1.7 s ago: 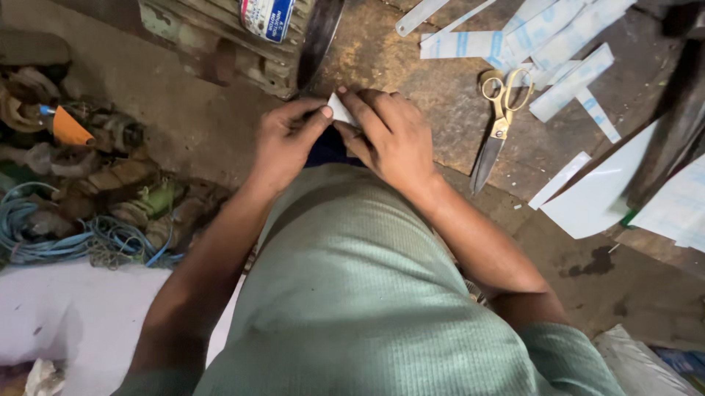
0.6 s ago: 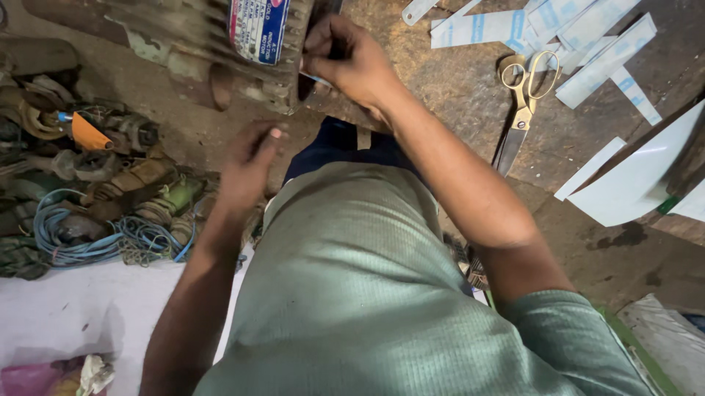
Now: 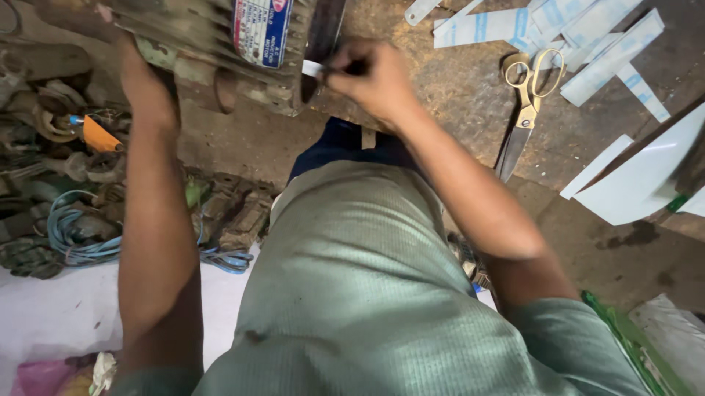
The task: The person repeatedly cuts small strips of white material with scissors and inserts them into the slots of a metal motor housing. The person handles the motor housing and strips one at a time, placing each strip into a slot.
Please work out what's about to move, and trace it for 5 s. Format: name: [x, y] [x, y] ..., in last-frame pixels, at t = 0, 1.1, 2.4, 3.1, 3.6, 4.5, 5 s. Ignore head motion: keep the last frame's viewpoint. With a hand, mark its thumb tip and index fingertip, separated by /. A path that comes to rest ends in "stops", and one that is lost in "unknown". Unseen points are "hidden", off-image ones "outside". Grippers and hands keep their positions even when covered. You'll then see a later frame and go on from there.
ribbed metal motor housing: [220, 46] [228, 40] outside outside outside outside outside
white insulation strip: [313, 69] hidden hidden [302, 104] [358, 125] [479, 172] [465, 196]
left hand: [111, 30]/[136, 4] [103, 23]/outside [227, 48]/[201, 10] [166, 1]/outside unknown
right hand: [327, 77]/[331, 68] [350, 85]/[367, 72] [316, 130]/[326, 83] [279, 114]/[300, 90] outside [490, 176]/[512, 171] [476, 216]/[483, 205]

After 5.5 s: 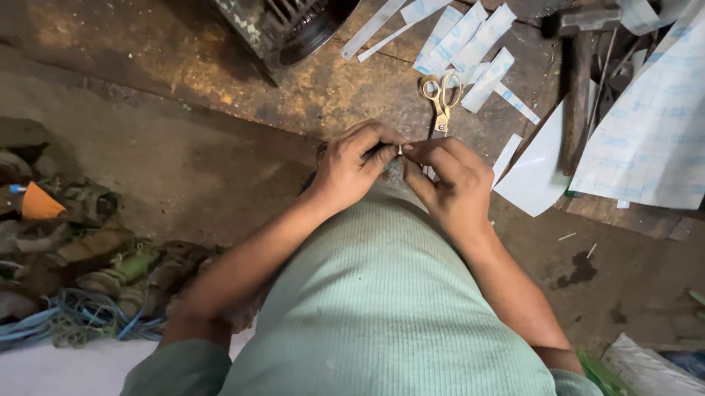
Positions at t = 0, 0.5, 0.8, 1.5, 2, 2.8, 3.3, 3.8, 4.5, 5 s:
brass-handled scissors: [442, 119] [442, 119] [442, 119] [442, 119] [442, 119] [442, 119] [436, 112] [431, 107] [436, 123] [435, 141]
white insulation strip: [399, 154] [386, 153] [375, 157] [374, 150] [372, 140] [393, 143] [375, 84] [379, 92] [382, 97] [408, 119]
left hand: [395, 148]/[398, 141] [390, 133]/[387, 123] [381, 142]/[379, 130] [358, 155]/[366, 124] [369, 139]/[372, 132] [391, 137]/[391, 129] [395, 119]/[402, 112] [383, 138]/[398, 115] [390, 132]/[406, 128] [396, 116]/[390, 106]
right hand: [411, 161]/[417, 153] [405, 133]/[413, 135] [389, 145]/[396, 142] [402, 142]/[417, 132] [378, 153]/[384, 145] [403, 146]/[408, 142] [438, 112]/[460, 96] [418, 109]/[428, 100] [418, 113]/[421, 112] [406, 125]/[411, 120]

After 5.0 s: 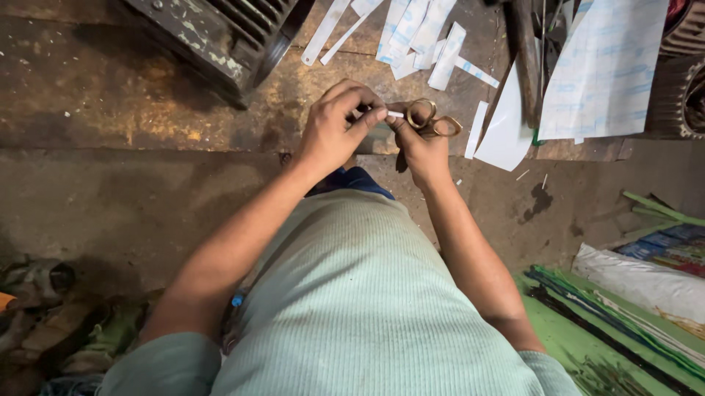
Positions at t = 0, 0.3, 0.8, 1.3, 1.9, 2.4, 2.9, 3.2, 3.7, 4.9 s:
ribbed metal motor housing: [226, 40] [226, 40] [226, 40] [226, 40] [226, 40] [226, 40] [226, 40] [226, 40] [207, 43] [228, 39]
brass-handled scissors: [419, 128] [411, 115] [393, 130] [397, 93] [407, 95] stops
white insulation strip: [391, 113] [329, 77] [338, 99] [319, 113] [306, 116] [257, 72] [274, 78] [267, 76] hidden hidden
white insulation strip: [433, 24] [433, 24] [433, 24] [433, 24] [433, 24] [433, 24] [433, 24] [433, 24] [433, 24] [452, 12]
left hand: [382, 114]/[372, 105] [373, 100]/[371, 93] [350, 143]/[360, 119] [356, 121]/[366, 108] [286, 114]/[285, 109] [260, 149]/[256, 146] [248, 150]/[242, 145] [220, 135]/[213, 126] [86, 17]/[79, 5] [228, 130]/[226, 130]
right hand: [388, 119]/[391, 113] [397, 103]/[403, 97] [377, 122]/[378, 112] [393, 94]/[408, 75] [309, 124]/[309, 99] [256, 71]/[256, 61] [268, 84]/[274, 68] [271, 84]/[279, 74] [265, 84]/[272, 71] [440, 42]/[440, 31]

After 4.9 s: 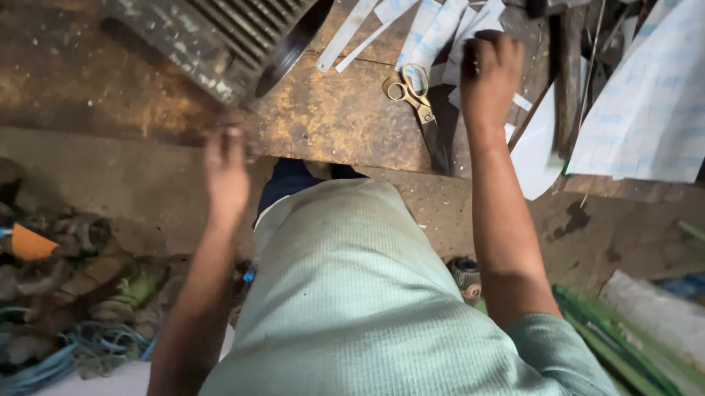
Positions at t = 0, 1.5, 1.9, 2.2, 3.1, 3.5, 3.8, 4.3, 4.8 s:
brass-handled scissors: [424, 111] [424, 111] [424, 111] [424, 111] [424, 111] [424, 111] [424, 111] [422, 96] [408, 111]
white insulation strip: [485, 26] [397, 179] [385, 188] [378, 194] [361, 204] [378, 196] [372, 207] [354, 80] [360, 99]
left hand: [237, 130]/[237, 128] [393, 167]/[385, 159] [387, 178]/[385, 167] [378, 189]/[373, 172] [360, 190]/[362, 182] [377, 189]/[374, 175] [381, 189]/[377, 178] [394, 109]/[395, 103] [376, 143]/[387, 119]
right hand: [469, 55]/[470, 45] [405, 168]/[411, 163] [402, 178]/[405, 178] [391, 179]/[400, 177] [371, 211]/[378, 203] [388, 192]/[395, 186] [390, 195]/[396, 188] [419, 99]/[436, 80] [402, 119]/[418, 100]

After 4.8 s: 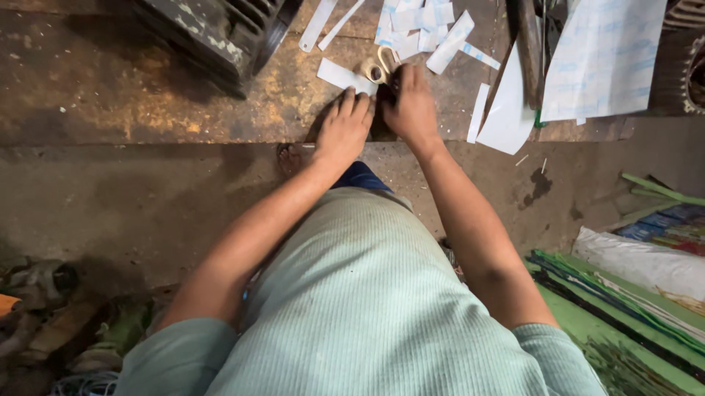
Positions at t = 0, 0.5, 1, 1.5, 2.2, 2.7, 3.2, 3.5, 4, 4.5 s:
brass-handled scissors: [391, 84] [407, 102] [398, 76] [435, 107] [397, 97] [404, 118] [407, 66] [416, 71] stops
white insulation strip: [345, 77] [345, 78] [339, 76] [404, 86] [335, 83] [339, 88] [327, 95] [317, 100] [254, 49] hidden
left hand: [364, 120]/[371, 95] [363, 125]/[369, 98] [369, 110]/[378, 98] [394, 120]/[383, 105] [373, 115]/[371, 99] [361, 124]/[363, 111] [347, 88]/[353, 71] [302, 96]/[296, 82] [267, 144]/[259, 140] [267, 147]/[259, 141]
right hand: [386, 92]/[399, 71] [388, 86]/[391, 79] [389, 71]/[392, 61] [405, 93]/[408, 85] [387, 97]/[398, 81] [388, 100]/[384, 89] [384, 85]/[402, 47] [318, 112]/[320, 80] [260, 51]/[263, 45] [260, 54]/[267, 43]

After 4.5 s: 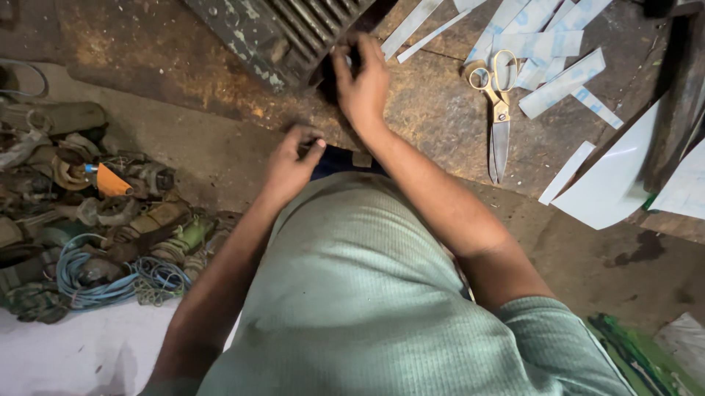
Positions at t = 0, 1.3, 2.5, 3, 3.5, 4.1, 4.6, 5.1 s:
ribbed metal motor housing: [286, 33] [286, 33] hidden hidden [270, 15] [298, 36] stops
white insulation strip: [533, 19] [533, 19] [533, 19] [533, 19] hidden hidden [411, 107] [430, 152]
right hand: [337, 52]/[348, 41] [344, 70]/[353, 53] [341, 57]/[350, 41] [337, 50]/[350, 27] [513, 17]/outside [520, 34]/outside [426, 166]/[431, 162] [444, 162]/[450, 153]

